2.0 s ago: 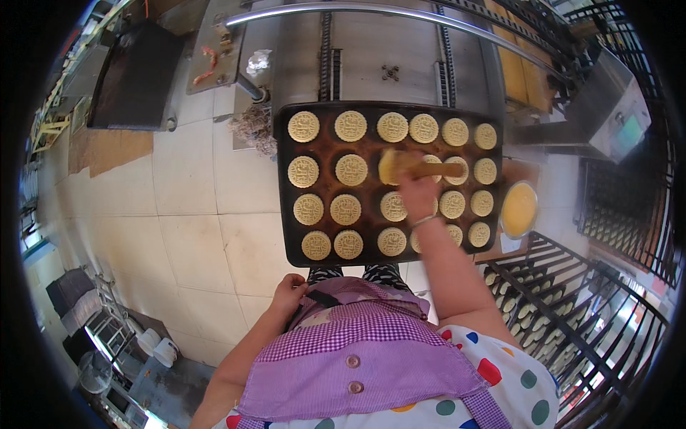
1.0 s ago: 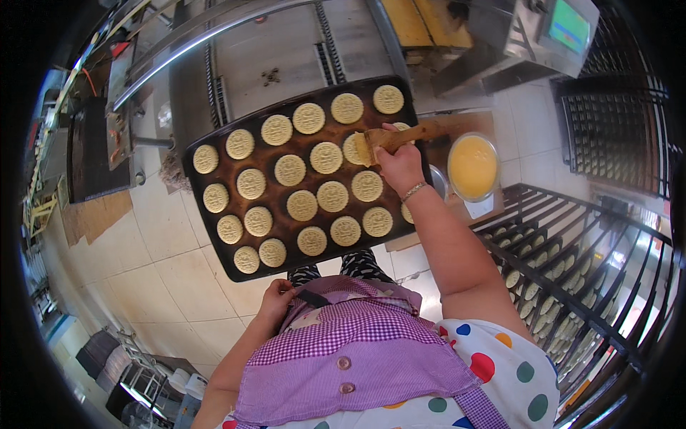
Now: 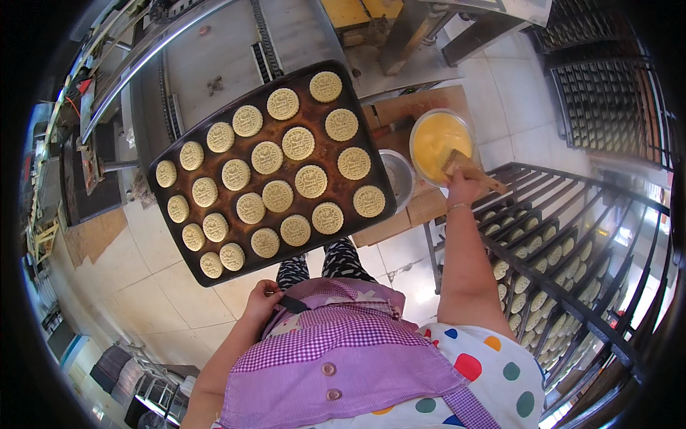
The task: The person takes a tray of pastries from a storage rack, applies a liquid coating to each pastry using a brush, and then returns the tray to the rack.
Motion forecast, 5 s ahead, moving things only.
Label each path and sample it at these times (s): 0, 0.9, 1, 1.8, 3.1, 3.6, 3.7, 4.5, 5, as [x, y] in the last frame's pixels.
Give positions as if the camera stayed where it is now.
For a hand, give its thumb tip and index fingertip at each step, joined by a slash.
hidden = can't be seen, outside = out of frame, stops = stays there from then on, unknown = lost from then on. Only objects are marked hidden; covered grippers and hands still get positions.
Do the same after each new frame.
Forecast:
wooden pastry brush: [469, 171] [293, 195] [307, 188] [339, 181] [402, 202] [184, 255] [184, 262] [190, 231] [254, 202]
left hand: [281, 294]/[277, 287] [251, 312]/[246, 306] [248, 315]/[244, 309] [237, 317]/[233, 310] [242, 315]/[236, 308] [238, 324]/[235, 319] [239, 326]/[237, 322] [237, 321]/[233, 317] [248, 311]/[243, 306]
right hand: [456, 166]/[460, 164] [282, 199]/[291, 178] [305, 188]/[316, 170] [346, 171]/[356, 161] [401, 199]/[409, 197] [194, 262]/[200, 255] [194, 269]/[199, 261] [202, 230]/[214, 223] [269, 200]/[268, 194]

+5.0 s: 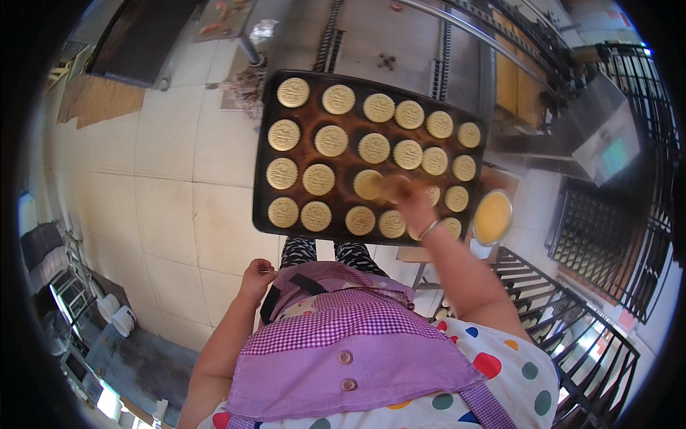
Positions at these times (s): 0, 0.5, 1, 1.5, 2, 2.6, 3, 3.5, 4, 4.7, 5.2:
wooden pastry brush: [397, 188] [448, 233] [497, 158] [391, 245] [477, 246] [496, 257] [456, 240] stops
round embossed pastry: [368, 184] [368, 184] [368, 184] [368, 184] [368, 184] [368, 184] [368, 184] [369, 183] [362, 182] [361, 181] [354, 178]
left hand: [276, 274]/[270, 266] [308, 270]/[302, 261] [304, 270]/[300, 260] [273, 263]/[269, 251] [260, 266]/[255, 255] [305, 267]/[302, 256] [369, 209]/[379, 183] [369, 196]/[380, 171] [362, 197]/[361, 163] [250, 190]/[236, 180] [240, 161]/[260, 170]
right hand: [393, 191]/[391, 184] [433, 242]/[429, 230] [483, 158]/[488, 153] [371, 239]/[372, 229] [467, 238]/[469, 235] [489, 249]/[492, 244] [459, 246]/[449, 241] [455, 266]/[449, 262] [436, 178]/[448, 158] [440, 166]/[455, 149] [476, 212]/[468, 211]

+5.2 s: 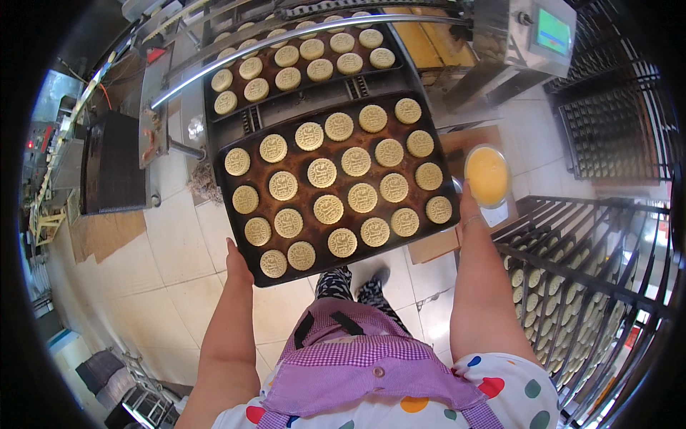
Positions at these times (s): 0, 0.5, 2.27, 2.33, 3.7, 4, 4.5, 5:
black baking tray of pastries: [337, 188] [364, 260] hidden hidden hidden hidden hidden hidden
frayed grey-brown rag: [205, 181] hidden hidden hidden [211, 178] [215, 206] [290, 310] [325, 370]
round embossed pastry: [328, 209] [346, 294] hidden hidden hidden hidden hidden hidden
round embossed pastry: [389, 153] [418, 249] hidden hidden hidden hidden hidden hidden
left hand: [229, 238]/[250, 239] [239, 296]/[253, 287] [443, 280]/[442, 270] [425, 290]/[424, 280] [231, 186]/[219, 166] [238, 206]/[228, 199] [318, 233]/[299, 198] [311, 215]/[330, 193]
right hand: [465, 180]/[460, 183] [474, 297]/[454, 298] [474, 328]/[475, 320] [475, 331]/[474, 321] [401, 278]/[373, 271] [372, 245]/[354, 240] [322, 214]/[275, 218] [371, 326]/[319, 265]

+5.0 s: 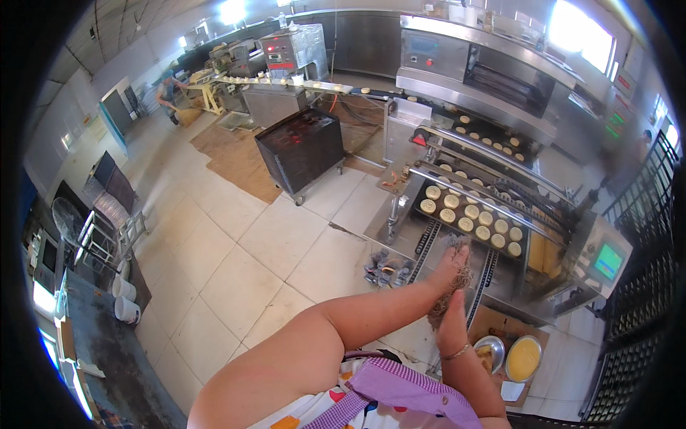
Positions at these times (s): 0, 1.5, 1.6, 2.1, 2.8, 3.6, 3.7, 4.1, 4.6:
frayed grey-brown rag: [451, 284] [490, 322] [492, 319] [486, 289] [501, 324] [492, 354] [487, 353] [487, 310] [502, 326]
left hand: [468, 251]/[472, 255] [496, 293]/[487, 306] [497, 304]/[499, 305] [482, 253]/[492, 257] [507, 285]/[523, 303] [509, 324]/[515, 316] [510, 315]/[514, 306] [492, 277]/[498, 281] [517, 324]/[519, 309]
right hand: [472, 287]/[458, 268] [500, 300]/[486, 307] [510, 292]/[500, 292] [450, 325]/[473, 297] [508, 302]/[514, 289] [533, 307]/[519, 294] [528, 311]/[510, 293] [508, 330]/[488, 319] [506, 305]/[506, 303]

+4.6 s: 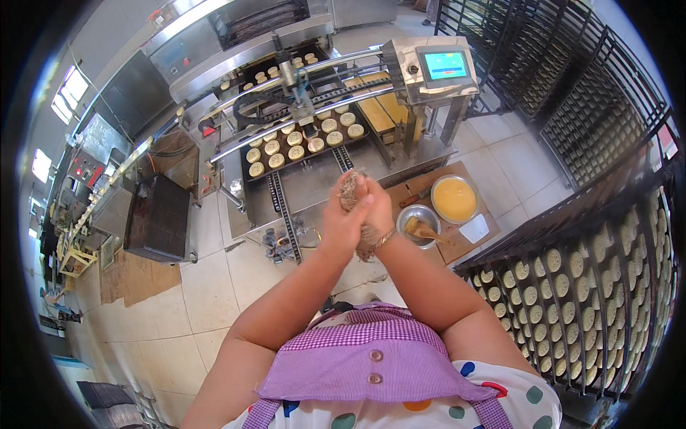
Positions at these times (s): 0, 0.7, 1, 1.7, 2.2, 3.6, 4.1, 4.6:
wooden pastry brush: [423, 231] [423, 231] [423, 231] [423, 231] [423, 231] [423, 231] [429, 221] [452, 205]
black baking tray of pastries: [301, 133] [301, 133] [301, 133] [301, 133] [301, 133] [322, 201] [332, 219] [332, 220]
frayed grey-brown rag: [357, 209] [338, 214] [353, 213] [286, 226] [253, 260] [233, 217] stops
left hand: [368, 195]/[362, 180] [339, 198]/[335, 184] [334, 191]/[355, 187] [273, 212]/[293, 216] [254, 257]/[250, 252] [316, 254]/[317, 257] [320, 281]/[318, 282] [313, 286]/[312, 289]
right hand: [352, 187]/[355, 185] [345, 256]/[342, 228] [342, 230]/[346, 201] [288, 231]/[286, 226] [284, 253]/[284, 254] [455, 248]/[459, 249] [435, 222]/[436, 217] [444, 209]/[447, 206]

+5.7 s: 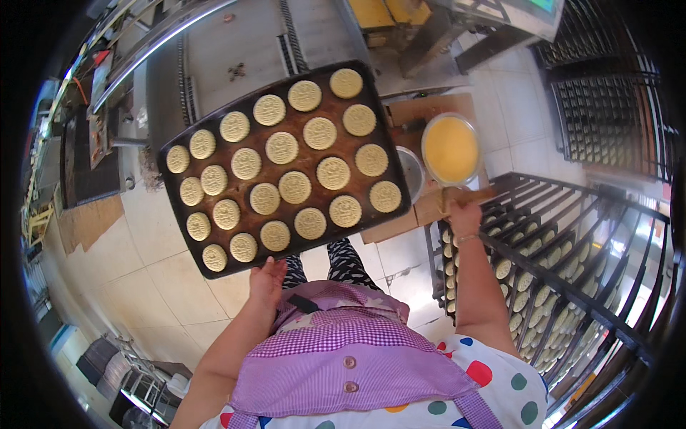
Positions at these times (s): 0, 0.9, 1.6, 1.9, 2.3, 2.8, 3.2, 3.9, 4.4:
wooden pastry brush: [463, 198] [330, 87] [336, 95] [230, 181] [336, 133] [412, 116] [427, 128] [475, 176] [457, 185]
left hand: [272, 258]/[268, 259] [235, 292]/[235, 290] [228, 298]/[229, 296] [228, 295]/[230, 292] [236, 298]/[235, 296] [251, 296]/[250, 293] [270, 298]/[268, 292] [301, 288]/[300, 280] [276, 299]/[274, 293]
right hand: [456, 202]/[464, 187] [327, 89]/[334, 76] [330, 99]/[343, 95] [219, 192]/[226, 173] [324, 139]/[335, 133] [399, 125]/[412, 126] [415, 132]/[424, 116] [465, 169]/[467, 167] [446, 191]/[454, 177]

